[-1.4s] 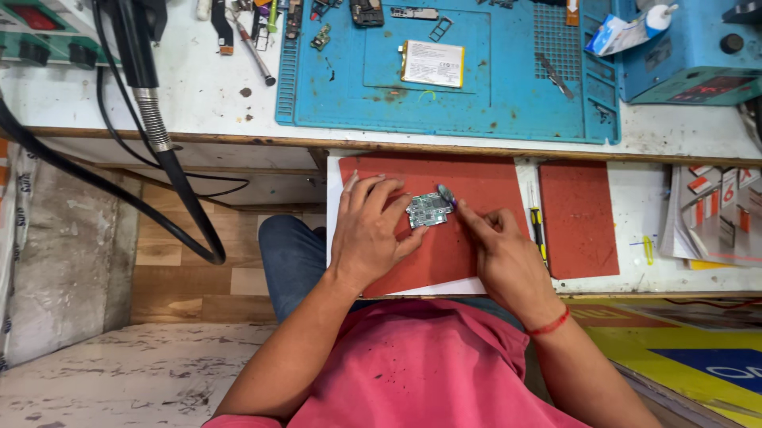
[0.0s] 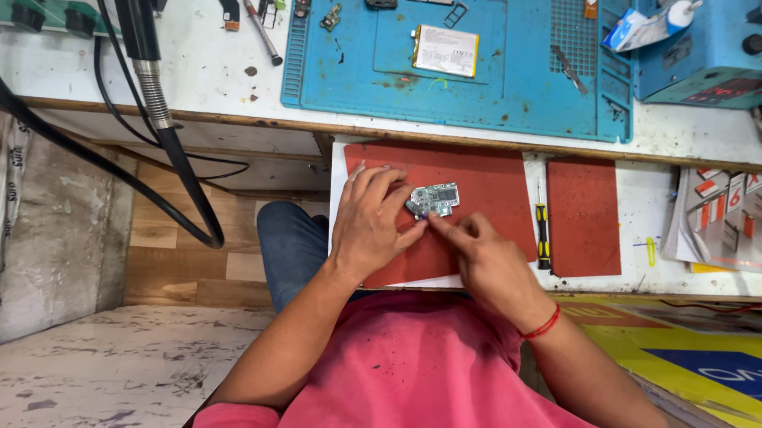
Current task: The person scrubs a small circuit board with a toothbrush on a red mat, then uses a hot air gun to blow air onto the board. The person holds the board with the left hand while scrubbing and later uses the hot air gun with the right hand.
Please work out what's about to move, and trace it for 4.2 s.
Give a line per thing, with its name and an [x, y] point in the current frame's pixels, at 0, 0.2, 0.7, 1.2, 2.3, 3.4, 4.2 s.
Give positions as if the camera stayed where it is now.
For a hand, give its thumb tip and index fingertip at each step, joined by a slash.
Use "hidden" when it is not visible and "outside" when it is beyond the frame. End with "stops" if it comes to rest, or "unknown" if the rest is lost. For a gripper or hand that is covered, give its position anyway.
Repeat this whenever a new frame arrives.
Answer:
toothbrush: [427, 213] [429, 210] [431, 210] [444, 209] [451, 203] [433, 216] [450, 199]
left hand: [421, 225]/[410, 187] [421, 223]/[406, 176] [423, 221]/[405, 166] [422, 223]/[408, 189] [426, 226]/[408, 193] [427, 224]/[412, 187] [428, 223]/[412, 186]
right hand: [461, 243]/[431, 212] [462, 240]/[433, 206] [461, 242]/[433, 203] [477, 249]/[450, 209] [476, 242]/[454, 206] [467, 243]/[440, 211] [478, 234]/[454, 202]

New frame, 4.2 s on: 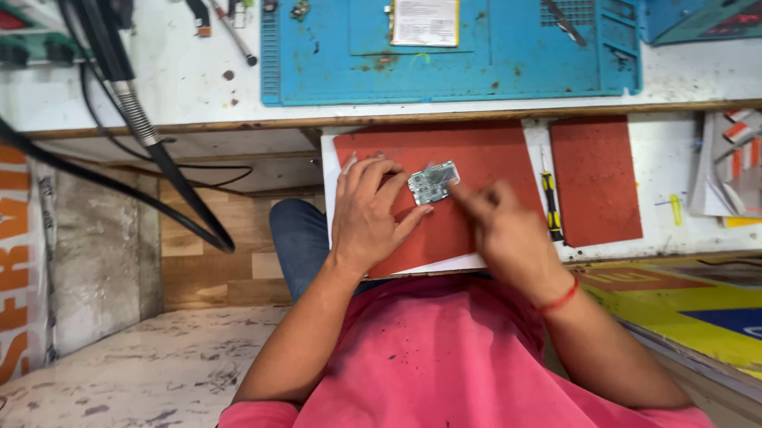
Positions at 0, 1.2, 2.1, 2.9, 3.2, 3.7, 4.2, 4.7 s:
toothbrush: [448, 183] [458, 164] [455, 165] [445, 175] [439, 195] [452, 163] [457, 168] [428, 193]
right hand: [481, 216]/[452, 185] [486, 209]/[464, 170] [486, 211]/[463, 170] [482, 218]/[446, 183] [476, 225]/[441, 191] [487, 208]/[460, 169] [491, 218]/[465, 176] [472, 224]/[433, 190]

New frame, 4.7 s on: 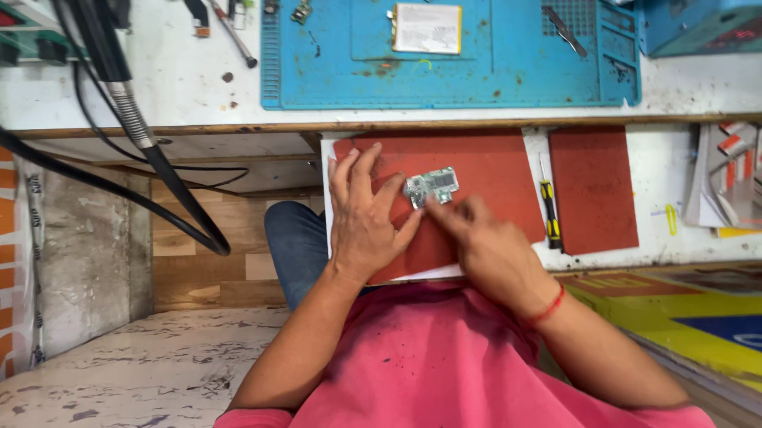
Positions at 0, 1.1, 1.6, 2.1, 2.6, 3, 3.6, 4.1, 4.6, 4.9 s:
toothbrush: [426, 200] [456, 177] [449, 172] [441, 181] [437, 198] [449, 181] [444, 192] [453, 179] [456, 176] [443, 193]
right hand: [470, 231]/[432, 197] [482, 215]/[460, 173] [482, 219]/[455, 178] [480, 221]/[449, 181] [472, 231]/[441, 192] [484, 229]/[456, 187] [479, 224]/[447, 189] [482, 220]/[458, 186] [481, 217]/[461, 183] [476, 233]/[450, 196]

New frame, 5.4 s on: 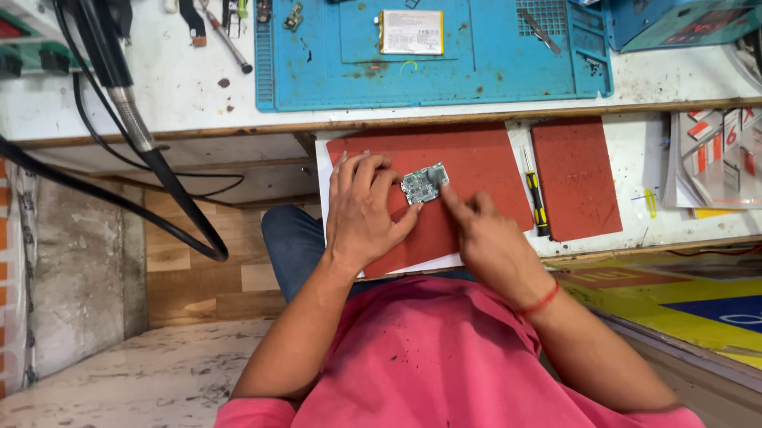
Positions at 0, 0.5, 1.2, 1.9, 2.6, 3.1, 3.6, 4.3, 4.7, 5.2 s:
toothbrush: [441, 183] [433, 188] [438, 174] [439, 178] [429, 190] [435, 186] [429, 193] [420, 200] [434, 186] [427, 196]
right hand: [468, 228]/[446, 187] [467, 228]/[441, 193] [471, 215]/[444, 178] [458, 206]/[441, 178] [457, 220]/[431, 189] [466, 220]/[436, 185] [468, 225]/[435, 192] [463, 223]/[423, 192] [473, 225]/[439, 187] [469, 230]/[432, 191]

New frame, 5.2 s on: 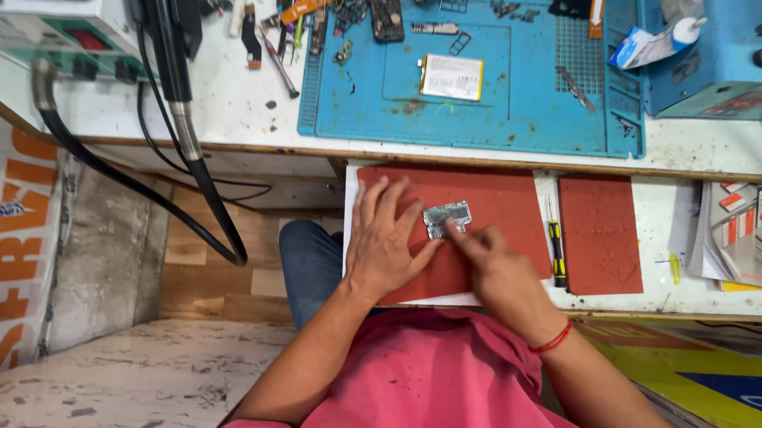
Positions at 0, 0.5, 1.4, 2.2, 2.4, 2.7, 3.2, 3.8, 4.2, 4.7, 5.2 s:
toothbrush: [446, 225] [438, 228] [447, 215] [449, 210] [444, 222] [459, 203] [462, 200] [446, 228] [462, 198] stops
right hand: [485, 262]/[452, 220] [481, 261]/[443, 224] [483, 255]/[451, 219] [481, 248]/[453, 213] [479, 254]/[448, 222] [487, 244]/[464, 209] [493, 245]/[469, 204] [483, 262]/[450, 226] [488, 238]/[468, 202] [489, 240]/[466, 202] [488, 242]/[465, 207]

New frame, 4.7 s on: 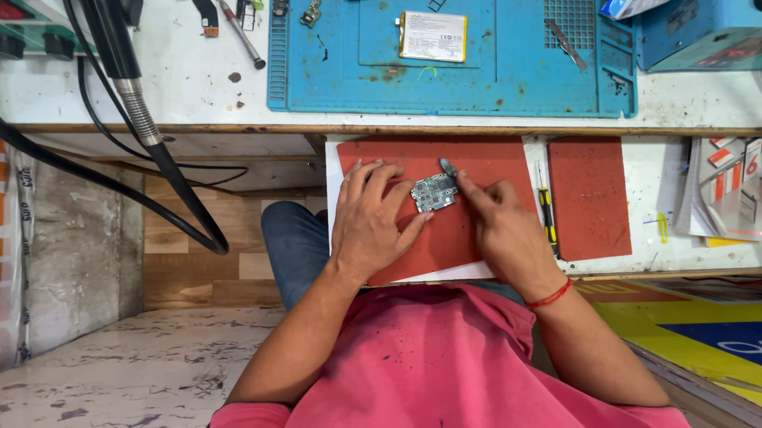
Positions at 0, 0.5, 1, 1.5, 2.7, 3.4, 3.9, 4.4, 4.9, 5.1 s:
toothbrush: [455, 176] [452, 178] [454, 179] [462, 175] [461, 171] [452, 181] [458, 175] [456, 177] [460, 182] [450, 194]

